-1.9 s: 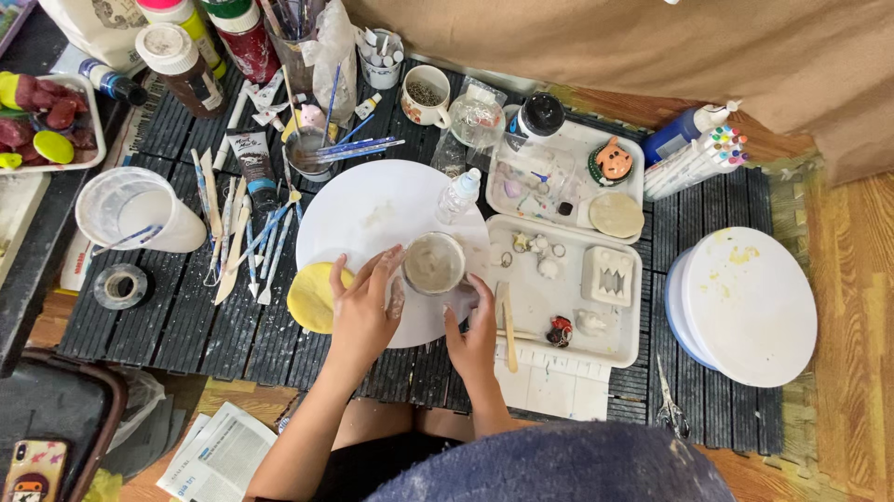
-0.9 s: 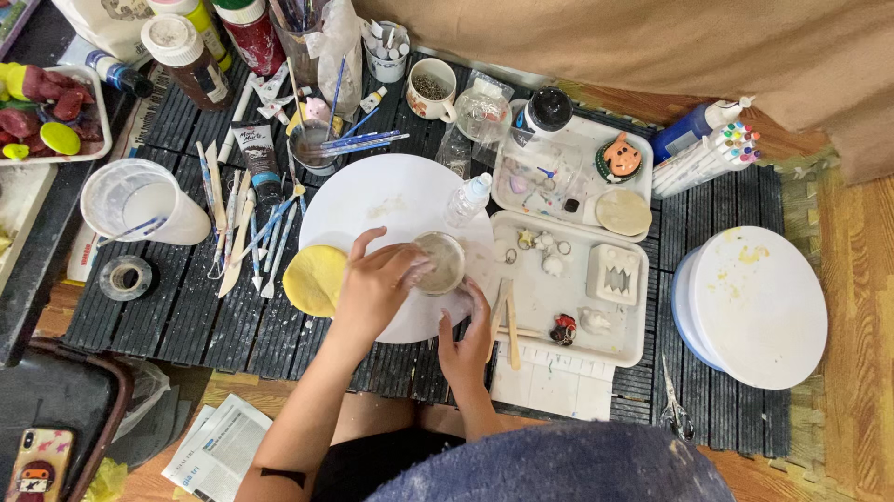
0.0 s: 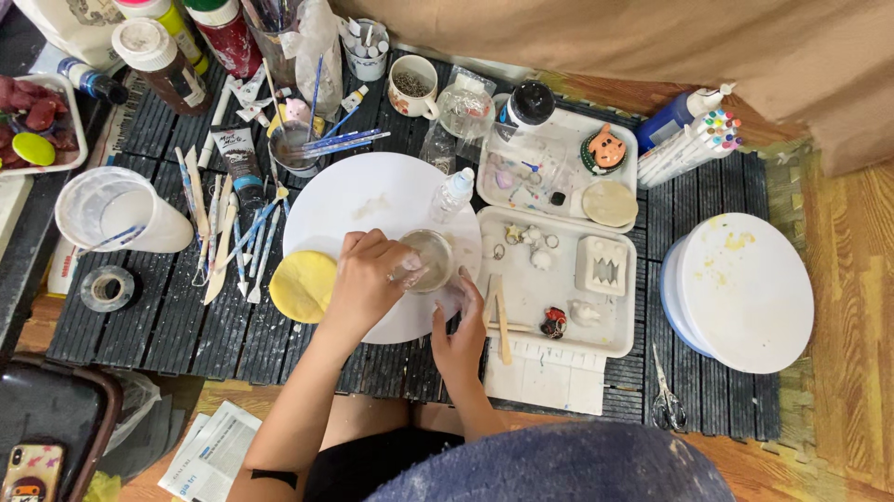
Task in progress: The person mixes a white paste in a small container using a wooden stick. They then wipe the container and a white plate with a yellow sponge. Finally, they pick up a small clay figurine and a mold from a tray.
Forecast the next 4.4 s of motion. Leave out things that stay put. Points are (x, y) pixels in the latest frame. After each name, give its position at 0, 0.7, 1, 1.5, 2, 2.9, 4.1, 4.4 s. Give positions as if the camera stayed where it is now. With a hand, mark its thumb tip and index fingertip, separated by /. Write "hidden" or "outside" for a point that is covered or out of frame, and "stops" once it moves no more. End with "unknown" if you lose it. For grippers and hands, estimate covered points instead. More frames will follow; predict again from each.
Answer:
small grey clay cup: (423, 261) (425, 260) (423, 261) (421, 258) (406, 260) (403, 272) (415, 274) (415, 259)
wooden modelling stick: (487, 307) (487, 307) (487, 307) (487, 307) (487, 307) (494, 330) (513, 332) (513, 332)
left hand: (418, 274)/(411, 261) (418, 279)/(416, 267) (397, 276)/(412, 257) (418, 266)/(419, 255) (364, 279)/(326, 240) (420, 303)/(364, 234) (378, 289)/(370, 253) (377, 277)/(363, 239)
right hand: (440, 308)/(463, 277) (425, 300)/(457, 271) (421, 299)/(456, 273) (421, 298)/(453, 274) (414, 311)/(439, 275) (480, 349)/(485, 332) (390, 304)/(449, 241) (389, 289)/(444, 230)

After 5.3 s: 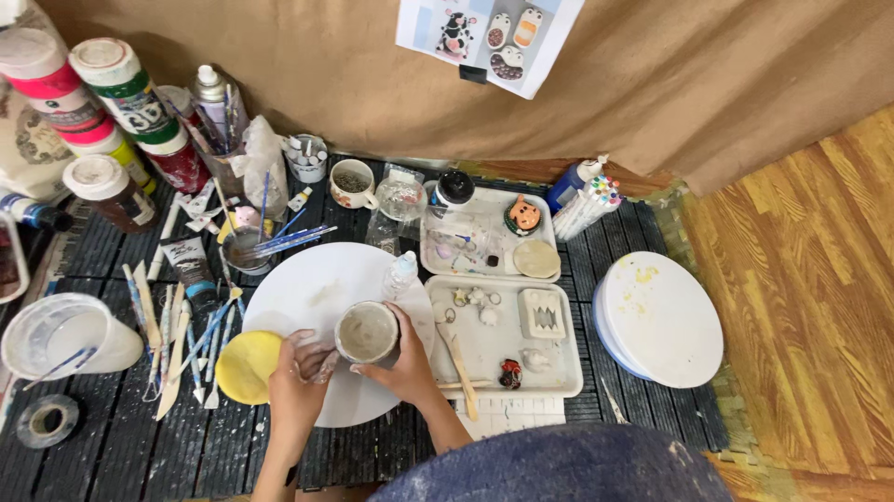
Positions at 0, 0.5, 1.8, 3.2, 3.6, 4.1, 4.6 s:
left hand: (334, 361)/(313, 336) (335, 360)/(322, 342) (338, 359)/(324, 338) (341, 366)/(332, 340) (342, 368)/(337, 352) (350, 375)/(335, 335) (346, 375)/(332, 343)
right hand: (353, 370)/(385, 304) (356, 372)/(383, 305) (356, 373)/(383, 302) (380, 371)/(399, 303) (355, 375)/(394, 305) stops

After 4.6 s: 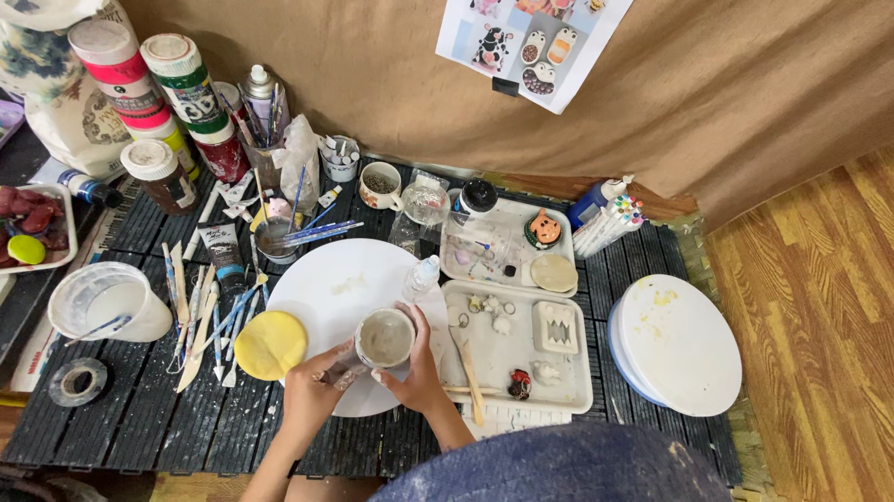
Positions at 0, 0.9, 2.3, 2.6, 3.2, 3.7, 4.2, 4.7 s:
left hand: (359, 373)/(349, 341) (366, 376)/(352, 341) (375, 377)/(348, 325) (373, 373)/(347, 330) (368, 376)/(348, 329) (344, 364)/(337, 325) (346, 366)/(345, 322) (377, 342)/(379, 307)
right hand: (372, 371)/(413, 305) (407, 348)/(424, 311) (421, 325)/(411, 312) (418, 329)/(416, 310) (419, 333)/(426, 313) (419, 338)/(426, 318) (419, 338)/(423, 321) (420, 346)/(423, 325)

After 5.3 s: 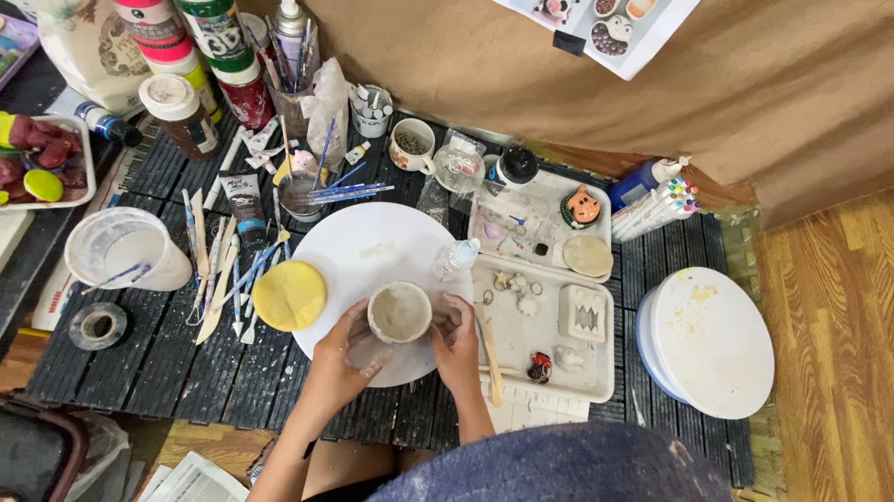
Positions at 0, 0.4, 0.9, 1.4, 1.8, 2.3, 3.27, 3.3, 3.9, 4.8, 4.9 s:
wooden modelling stick: (500, 371) (500, 371) (500, 371) (503, 352) (509, 342) (446, 305) (401, 348) (403, 352) (471, 320) (473, 344) (475, 318)
left hand: (389, 353)/(367, 299) (391, 347)/(365, 303) (399, 358)/(367, 311) (402, 357)/(366, 302) (404, 355)/(373, 294) stops
right hand: (429, 328)/(446, 296) (430, 325)/(448, 295) (502, 382)/(509, 367) (523, 370)/(525, 360) (511, 349)/(516, 334) (455, 304)/(458, 298) (416, 361)/(407, 362) (418, 365)/(409, 365) (491, 329)/(473, 335) (495, 344)/(478, 348) (491, 321)/(475, 322)

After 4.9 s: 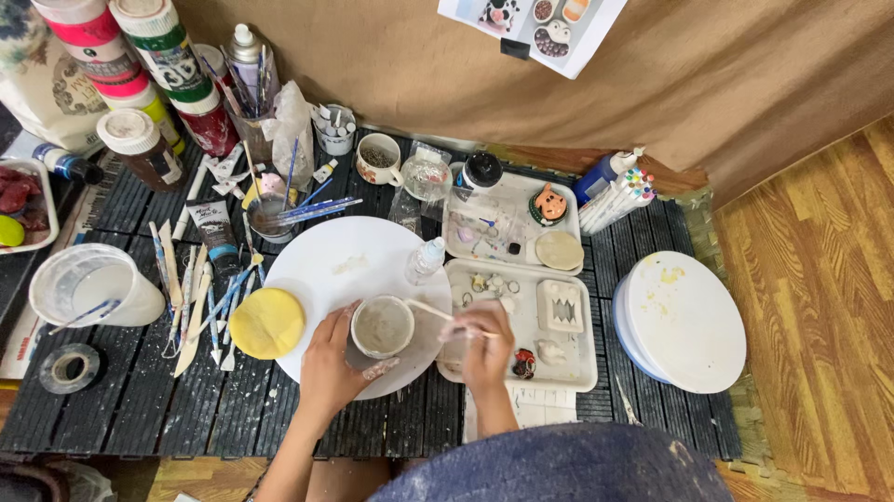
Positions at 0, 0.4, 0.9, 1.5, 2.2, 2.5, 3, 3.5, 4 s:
wooden modelling stick: (451, 319) (388, 328) (405, 327) (399, 336) (402, 378) (459, 350) (446, 341) (451, 319) (441, 303)
left hand: (394, 361)/(357, 303) (389, 363)/(354, 303) (391, 363)/(354, 304) (391, 369)/(356, 310) (387, 369)/(358, 310) (390, 368)/(354, 311) (395, 368)/(357, 310) (376, 364)/(339, 307) (368, 357)/(323, 304)
right hand: (470, 322)/(455, 325) (396, 344)/(391, 339) (410, 349)/(404, 349) (403, 360)/(395, 356) (429, 414)/(412, 404) (499, 386)/(471, 377) (488, 377)/(455, 361) (466, 327)/(466, 315) (462, 300)/(461, 295)

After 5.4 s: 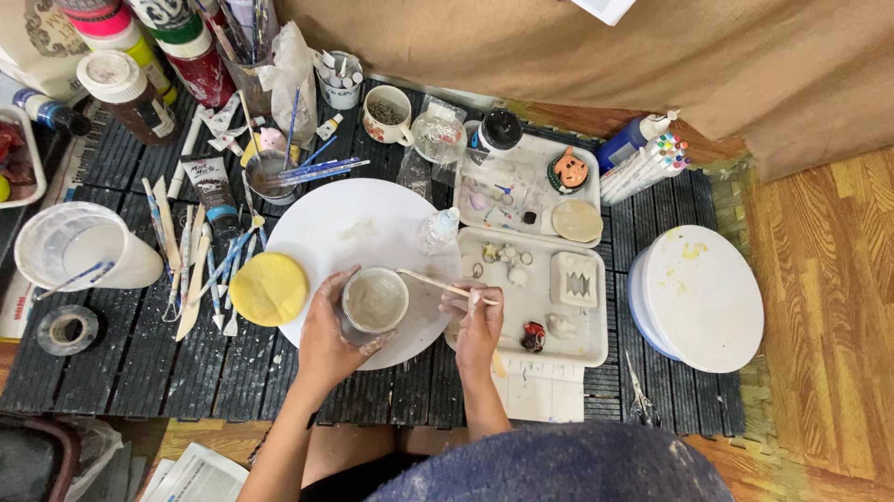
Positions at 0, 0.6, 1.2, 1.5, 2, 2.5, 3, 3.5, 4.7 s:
small grey clay cup: (374, 301) (371, 301) (376, 310) (369, 308) (375, 311) (374, 310) (372, 309) (372, 309) (352, 324)
wooden modelling stick: (447, 287) (455, 312) (456, 310) (455, 318) (452, 317) (459, 324) (455, 309) (489, 302) (469, 302)
left hand: (391, 333)/(345, 276) (393, 328)/(340, 275) (387, 346)/(330, 272) (392, 341)/(321, 280) (391, 345)/(325, 280) (402, 338)/(323, 290) (397, 336)/(324, 287) (397, 335)/(334, 286) (382, 348)/(313, 298)
right hand: (477, 293)/(471, 295) (486, 324)/(481, 322) (486, 323)/(484, 321) (485, 328)/(484, 324) (478, 329)/(478, 327) (490, 334)/(489, 331) (485, 312)/(488, 305) (520, 302)/(527, 303) (496, 312)/(506, 309)

